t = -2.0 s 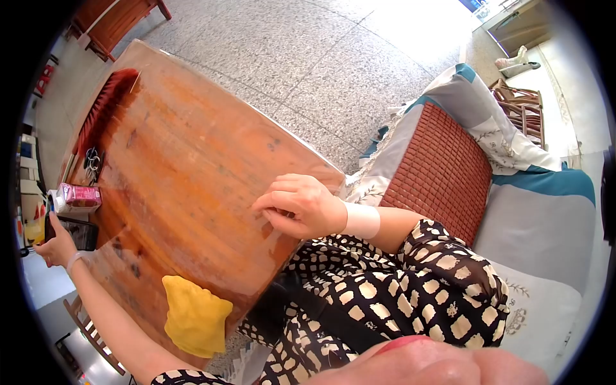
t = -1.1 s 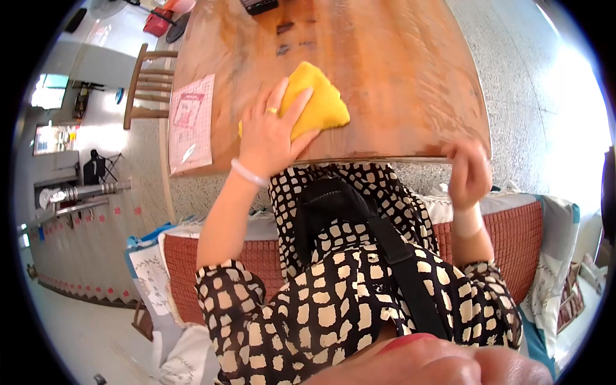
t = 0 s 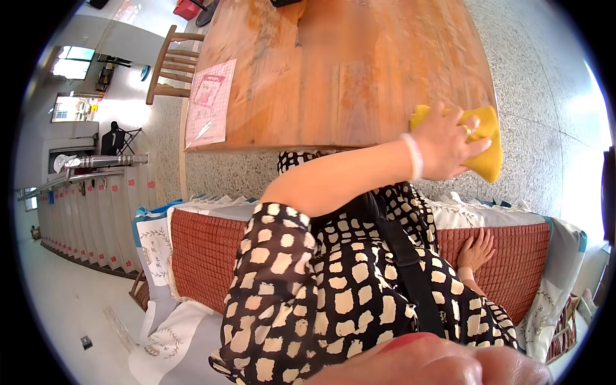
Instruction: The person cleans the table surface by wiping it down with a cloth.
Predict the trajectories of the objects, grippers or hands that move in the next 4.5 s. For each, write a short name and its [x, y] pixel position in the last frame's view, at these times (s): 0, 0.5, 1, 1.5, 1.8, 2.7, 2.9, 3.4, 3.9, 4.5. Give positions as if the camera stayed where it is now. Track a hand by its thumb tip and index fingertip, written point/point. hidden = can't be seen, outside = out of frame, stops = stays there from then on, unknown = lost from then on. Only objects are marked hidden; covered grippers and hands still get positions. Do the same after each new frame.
yellow cleaning cloth: [464, 140] [231, 91] [201, 76] [305, 107] [455, 122] [456, 116] stops
left hand: [466, 170]/[486, 142] [236, 102]/[222, 82] [213, 80]/[193, 71] [313, 132]/[305, 97] [458, 157]/[479, 129] [351, 240]/[365, 215] [360, 243]/[376, 227] [308, 242]/[306, 238] [274, 290]/[271, 283] [279, 291]/[275, 286]

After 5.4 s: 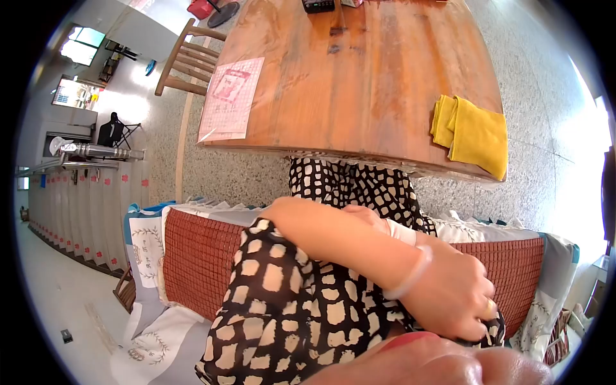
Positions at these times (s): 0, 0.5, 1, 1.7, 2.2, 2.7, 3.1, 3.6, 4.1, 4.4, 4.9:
yellow cleaning cloth: [472, 134] [472, 134] [472, 134] [406, 118] [257, 44] [394, 75] [386, 28] [499, 126] [452, 157] [329, 116] [324, 93]
left hand: [459, 334]/[462, 320] [472, 318]/[477, 309] [416, 266]/[450, 239] [392, 139]/[408, 111] [269, 45]/[247, 35] [400, 93]/[397, 61] [427, 27]/[405, 6] [502, 151]/[512, 127] [441, 187]/[471, 166] [324, 142]/[322, 107] [336, 111]/[324, 80]
right hand: [350, 243]/[347, 234] [376, 238]/[374, 230] [411, 206]/[411, 201] [434, 229]/[439, 225] [434, 231]/[437, 225] [442, 257]/[448, 243] [441, 257]/[448, 241] unknown

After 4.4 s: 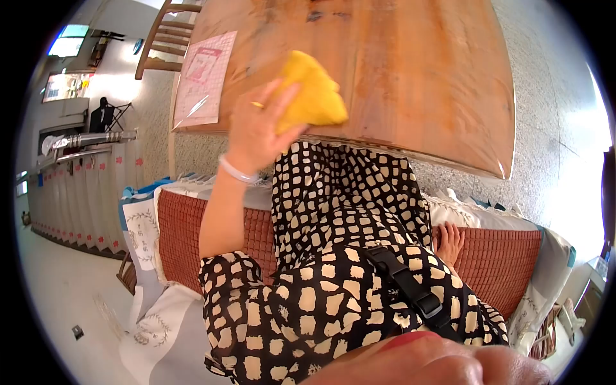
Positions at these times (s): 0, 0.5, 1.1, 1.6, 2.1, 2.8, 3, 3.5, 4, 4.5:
yellow cleaning cloth: [305, 95] [299, 69] [347, 28] [468, 63] [441, 9] [497, 69] [485, 112] [250, 61] [220, 67] [223, 54]
left hand: [300, 124]/[295, 85] [314, 88]/[300, 54] [348, 48]/[342, 15] [478, 95]/[482, 63] [444, 21]/outside [498, 94]/[509, 70] [477, 143]/[503, 123] [253, 81]/[245, 53] [230, 84]/[212, 63] [230, 63]/[214, 42]

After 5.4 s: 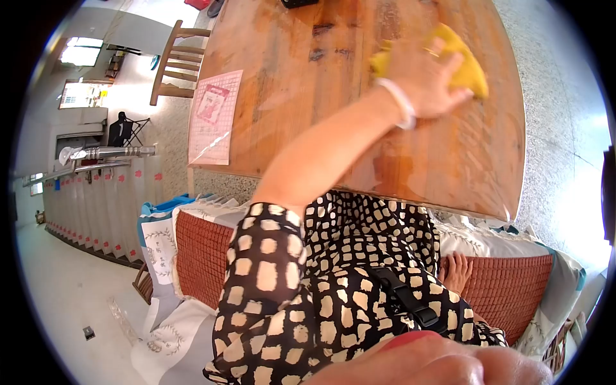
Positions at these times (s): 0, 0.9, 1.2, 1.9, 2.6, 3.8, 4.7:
yellow cleaning cloth: [438, 65] [286, 134] [198, 110] [222, 109] [260, 53] [471, 184] [201, 130]
left hand: [466, 94]/[455, 54] [287, 159]/[278, 124] [202, 114]/[187, 104] [233, 119]/[212, 100] [286, 56]/[252, 41] [463, 217]/[494, 201] [213, 133]/[192, 123]

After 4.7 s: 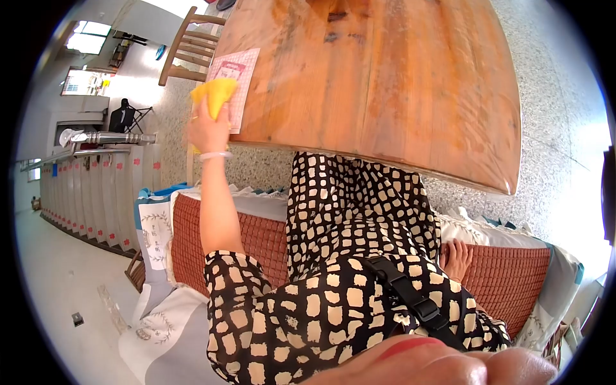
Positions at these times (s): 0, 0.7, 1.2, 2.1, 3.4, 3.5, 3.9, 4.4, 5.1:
yellow cleaning cloth: [213, 104] [403, 55] [480, 105] [248, 38] [435, 37] [470, 61] [475, 124] [382, 134] [210, 93]
left hand: [225, 107]/[204, 97] [419, 75]/[412, 40] [499, 131]/[504, 98] [256, 40]/[237, 32] [459, 48]/[451, 21] [491, 80]/[487, 50] [490, 162]/[504, 130] [389, 164]/[412, 124] [214, 87]/[201, 83]

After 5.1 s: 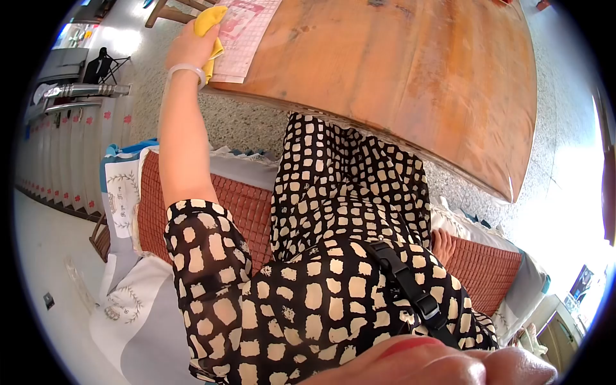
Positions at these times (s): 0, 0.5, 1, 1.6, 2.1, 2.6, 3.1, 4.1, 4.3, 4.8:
yellow cleaning cloth: [208, 34] [251, 69] [229, 1] [350, 20] [502, 129] [489, 176] [389, 129] [219, 33] [222, 10] [341, 1]
left hand: [216, 27]/[199, 23] [265, 76]/[248, 46] outside [371, 28]/outside [517, 159]/[530, 132] [490, 199]/[512, 195] [381, 148]/[422, 130] [231, 20]/[214, 12] [234, 1]/outside [367, 2]/outside

